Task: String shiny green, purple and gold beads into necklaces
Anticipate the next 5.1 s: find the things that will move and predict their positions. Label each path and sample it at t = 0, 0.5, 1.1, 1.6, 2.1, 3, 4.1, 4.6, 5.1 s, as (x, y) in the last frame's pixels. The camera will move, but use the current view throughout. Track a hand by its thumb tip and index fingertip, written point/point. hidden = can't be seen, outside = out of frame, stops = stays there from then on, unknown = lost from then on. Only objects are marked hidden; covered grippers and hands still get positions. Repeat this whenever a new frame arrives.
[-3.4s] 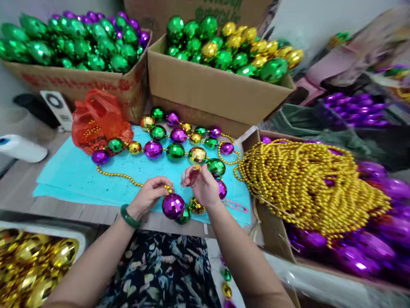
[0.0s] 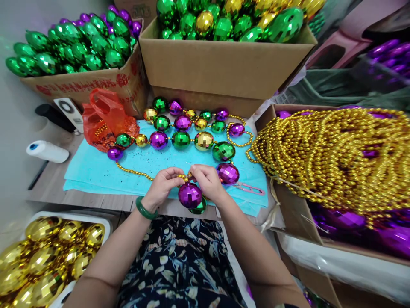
necklace of large green, purple and gold beads: (181, 151) (181, 152) (180, 158) (178, 161) (181, 160) (177, 156) (164, 149) (155, 153) (169, 153)
pink-red lighter: (192, 177) (206, 173) (252, 189) (254, 193) (256, 179) hidden hidden hidden (248, 186)
left hand: (186, 180)/(183, 175) (183, 183)/(180, 178) (168, 196)/(166, 190) (159, 199)/(156, 192) (162, 198)/(158, 191) (171, 194)/(168, 187) (182, 195)/(186, 189) (151, 175)/(150, 173) (158, 182)/(155, 178)
right hand: (190, 166)/(193, 180) (217, 159)/(195, 180) (232, 185)/(236, 185) (246, 192)/(248, 183) (255, 181)/(251, 173) (251, 177)/(250, 172) (139, 176)/(136, 177) (133, 147)/(132, 148) (222, 189)/(219, 186)

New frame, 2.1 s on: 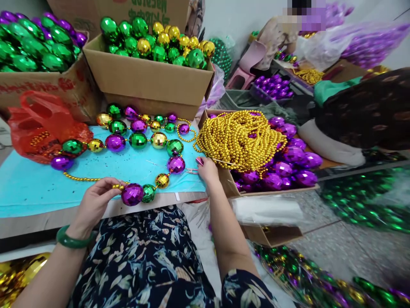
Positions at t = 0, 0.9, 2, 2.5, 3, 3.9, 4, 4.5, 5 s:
necklace of large green, purple and gold beads: (136, 152) (132, 149) (120, 146) (111, 151) (125, 149) (136, 148) (136, 147) (136, 147) (129, 147)
pink-red lighter: (200, 162) hidden hidden hidden (190, 165) (200, 164) (201, 164) (189, 167) (138, 164)
left hand: (121, 188)/(117, 184) (129, 182)/(126, 178) (139, 180)/(144, 178) (108, 171)/(107, 171) (116, 177)/(114, 175) (120, 179)/(114, 175) (120, 179)/(114, 175) (120, 178)/(115, 175) (122, 182)/(118, 179)
right hand: (200, 164)/(198, 160) (195, 160)/(194, 157) (96, 181)/(92, 181) (84, 146)/(84, 148) (174, 172)/(172, 171) (200, 167)/(201, 166) (197, 165)/(199, 163) (181, 170)/(182, 167) (134, 154)/(140, 171)

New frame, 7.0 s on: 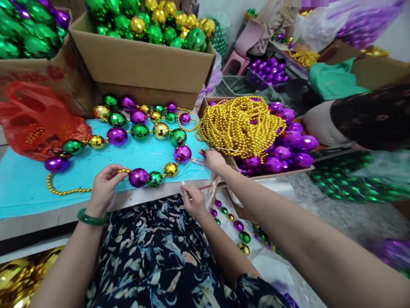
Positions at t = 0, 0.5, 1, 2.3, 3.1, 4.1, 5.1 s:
left hand: (127, 173)/(122, 169) (127, 171)/(124, 169) (128, 171)/(124, 168) (128, 170)/(123, 167) (131, 171)/(125, 167) (130, 170)/(125, 165) (129, 167)/(128, 162)
right hand: (181, 187)/(179, 187) (175, 189)/(168, 188) (198, 173)/(194, 172) (217, 159)/(216, 161) (220, 173)/(217, 175) (209, 206)/(211, 206) (408, 247)/(385, 295)

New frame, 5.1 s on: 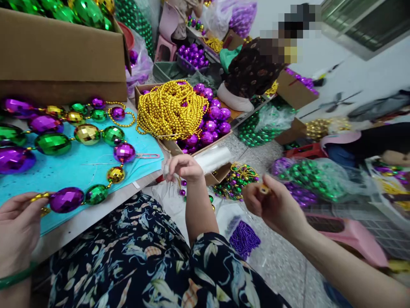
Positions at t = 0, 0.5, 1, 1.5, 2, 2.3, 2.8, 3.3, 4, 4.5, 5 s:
necklace of large green, purple and gold beads: (54, 154) (55, 154) (55, 154) (53, 155) (53, 157) (47, 156) (37, 158) (38, 156) (39, 156) (43, 158) (24, 165)
pink-red lighter: hidden hidden hidden (205, 163) (146, 145) (96, 158) (54, 180) (62, 182) (61, 183) (145, 143) (151, 149)
right hand: (262, 172)/(258, 208) (253, 156)/(262, 184) (221, 168)/(215, 163) (209, 161)/(201, 156) (166, 158)/(161, 150) (95, 166)/(96, 162) (31, 173)/(66, 183) (48, 177)/(70, 181) (44, 179)/(69, 184) (139, 145)/(142, 143) (52, 207)/(33, 187)

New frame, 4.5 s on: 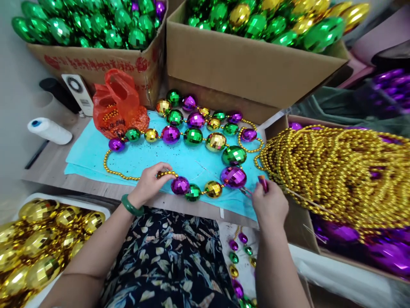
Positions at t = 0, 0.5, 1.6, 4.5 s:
necklace of large green, purple and gold beads: (190, 148) (186, 151) (201, 137) hidden
pink-red lighter: (263, 183) (241, 180) stops
right hand: (256, 182)/(257, 179) (177, 188)/(178, 167) unknown

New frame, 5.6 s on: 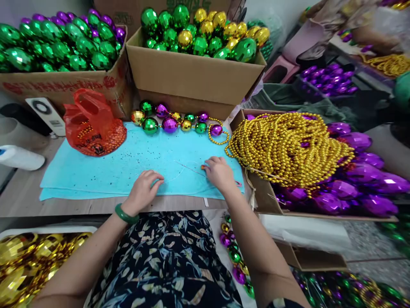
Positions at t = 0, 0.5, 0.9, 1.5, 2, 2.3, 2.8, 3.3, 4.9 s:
long metal needle: (187, 168) (187, 168) (187, 168) (187, 168) (182, 165) (201, 157) (182, 171) (177, 172) (177, 170)
thin pale string: hidden hidden hidden hidden (239, 91) (239, 132) (190, 163) (184, 166) hidden
left hand: (162, 180)/(164, 181) (164, 160)/(164, 160) (177, 159)/(177, 158) (176, 166)/(176, 165) (203, 178)/(202, 179) (201, 160)/(204, 159) (188, 171)/(186, 168) (181, 170)/(182, 167) (180, 167)/(180, 164)
right hand: (205, 167)/(204, 167) (176, 173)/(174, 176) (192, 157)/(190, 158) (190, 144)/(192, 144) (252, 94)/(244, 99) (240, 133)/(238, 136) (191, 166)/(192, 168) (187, 169)/(188, 173) unknown

